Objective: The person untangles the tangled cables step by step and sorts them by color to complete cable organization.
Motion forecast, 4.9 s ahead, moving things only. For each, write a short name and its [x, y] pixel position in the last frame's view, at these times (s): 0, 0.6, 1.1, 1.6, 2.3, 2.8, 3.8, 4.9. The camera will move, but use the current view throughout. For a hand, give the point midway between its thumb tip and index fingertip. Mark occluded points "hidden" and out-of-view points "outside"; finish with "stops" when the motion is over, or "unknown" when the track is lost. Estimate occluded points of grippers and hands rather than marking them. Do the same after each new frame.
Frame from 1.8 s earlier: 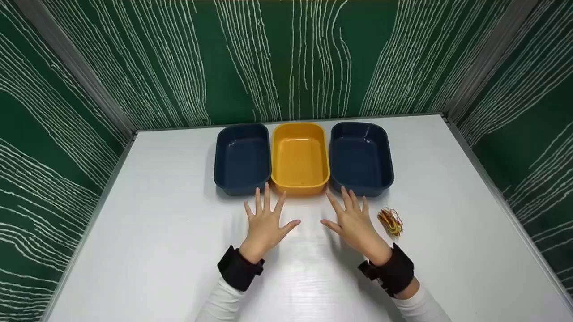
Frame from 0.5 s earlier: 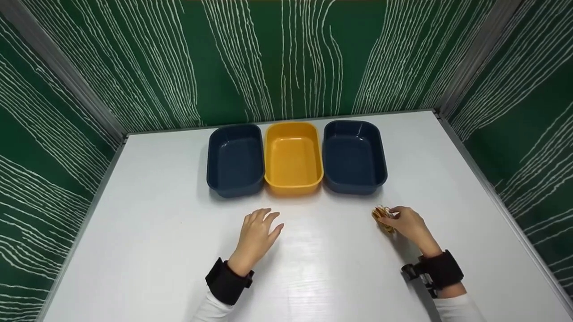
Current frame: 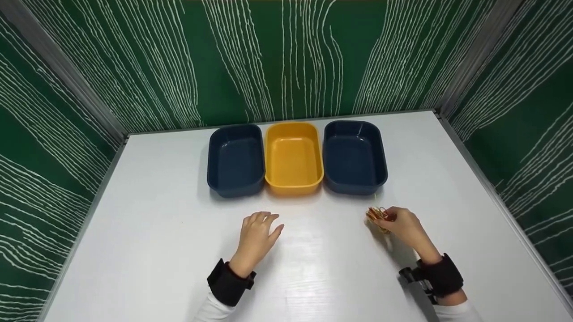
tangled bundle of colored wires: [379, 218] [344, 207] [311, 205] [304, 208] [300, 210] [302, 212] [300, 212] [296, 215]
yellow wire: hidden hidden hidden hidden hidden [316, 193] [317, 199] [330, 198]
left hand: [292, 220] [309, 205] [318, 199] [317, 201] [315, 201] [317, 201] [316, 204] [313, 209]
right hand: [390, 219] [356, 208] [325, 206] [317, 208] [319, 208] [335, 193] [337, 203] [365, 190]

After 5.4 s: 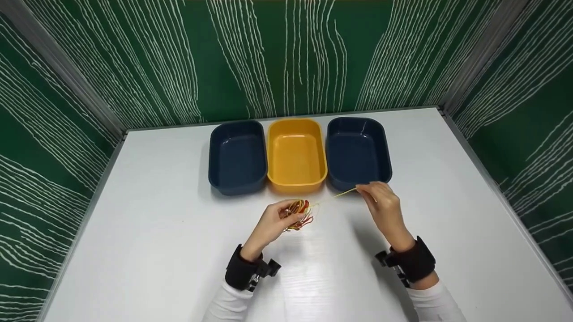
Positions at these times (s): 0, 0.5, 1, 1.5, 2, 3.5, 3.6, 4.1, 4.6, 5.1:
tangled bundle of colored wires: [297, 214] [293, 212] [294, 213] [293, 214] [291, 212] [288, 214] [288, 215] [289, 216] [286, 213] [283, 213]
left hand: [315, 208] [311, 207] [315, 208] [313, 209] [311, 204] [307, 205] [307, 206] [310, 211] [307, 209] [301, 209]
right hand: [370, 187] [368, 187] [359, 196] [364, 194] [365, 193] [367, 195] [369, 194] [371, 190] [370, 188] [376, 188]

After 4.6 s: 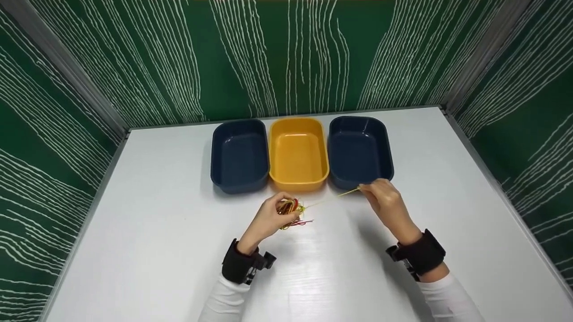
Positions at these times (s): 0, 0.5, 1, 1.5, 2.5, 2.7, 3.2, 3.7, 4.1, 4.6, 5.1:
tangled bundle of colored wires: [288, 211] [285, 211] [279, 209] [280, 212] [274, 203] [272, 201] [269, 195] [270, 202] [270, 203] [259, 203] [225, 198]
yellow wire: [331, 198] [335, 197] [335, 196] [337, 198] [332, 195] [328, 195] [317, 193] [328, 198] [332, 195] [334, 194] [361, 180]
left hand: [309, 207] [303, 207] [297, 205] [297, 208] [291, 197] [289, 195] [286, 189] [286, 196] [287, 198] [276, 197] [240, 193]
right hand: [372, 187] [377, 187] [380, 187] [386, 184] unknown

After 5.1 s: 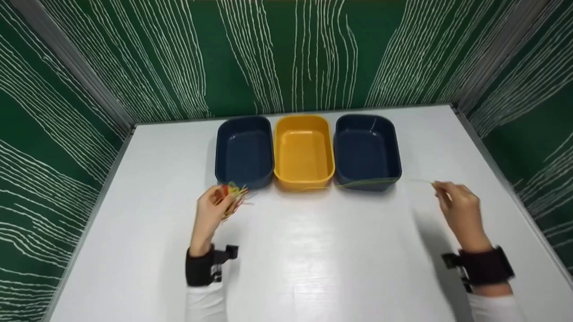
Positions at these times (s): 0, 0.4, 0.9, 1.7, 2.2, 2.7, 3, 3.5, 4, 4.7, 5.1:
tangled bundle of colored wires: [229, 197] [230, 198] [238, 201] [243, 201] [243, 200] [243, 200] [244, 200] [246, 200] [247, 201] stops
yellow wire: [367, 181] [367, 183] [363, 160] [387, 152] [412, 153] [370, 167] [358, 171] [350, 177] stops
left hand: [244, 192] [248, 192] [256, 194] [260, 194] [261, 194] [261, 195] [262, 195] [263, 196] [263, 196] [267, 196] [269, 197]
right hand: [445, 184] [441, 187] [445, 185] [466, 192] [469, 193] [438, 183] [421, 177] [407, 164] [396, 162] [395, 171] [397, 170]

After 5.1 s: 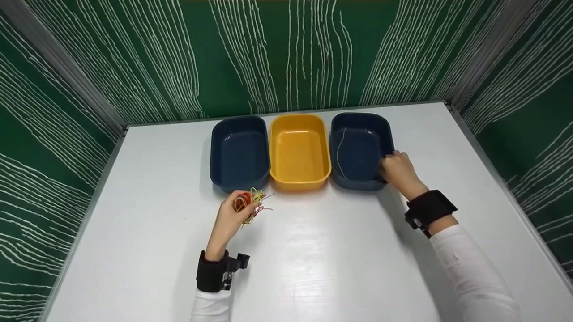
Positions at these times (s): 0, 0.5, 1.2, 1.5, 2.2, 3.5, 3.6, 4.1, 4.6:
tangled bundle of colored wires: [248, 204] [252, 204] [266, 204] [271, 205] [278, 206] [268, 209] [268, 209] [262, 209] [262, 210]
red wire: hidden hidden hidden hidden [294, 212] [303, 208] [304, 208] [307, 206] [311, 205]
left hand: [266, 198] [269, 198] [285, 197] [290, 199] [298, 201] [288, 203] [289, 204] [283, 203] [283, 202]

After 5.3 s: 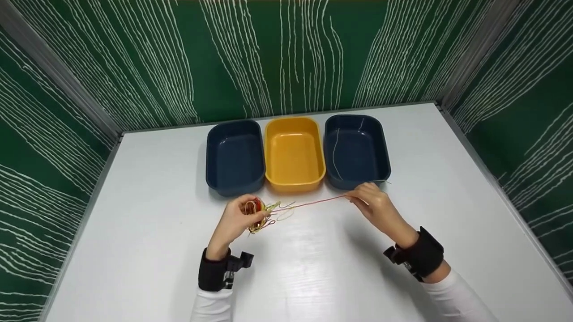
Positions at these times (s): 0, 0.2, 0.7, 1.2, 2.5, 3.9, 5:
tangled bundle of colored wires: [257, 214] [257, 214] [251, 216] hidden [225, 214] [232, 213] [233, 214]
red wire: [309, 203] [309, 204] [313, 205] hidden [328, 143] hidden [301, 136]
right hand: [358, 196] [360, 197] [371, 196] unknown

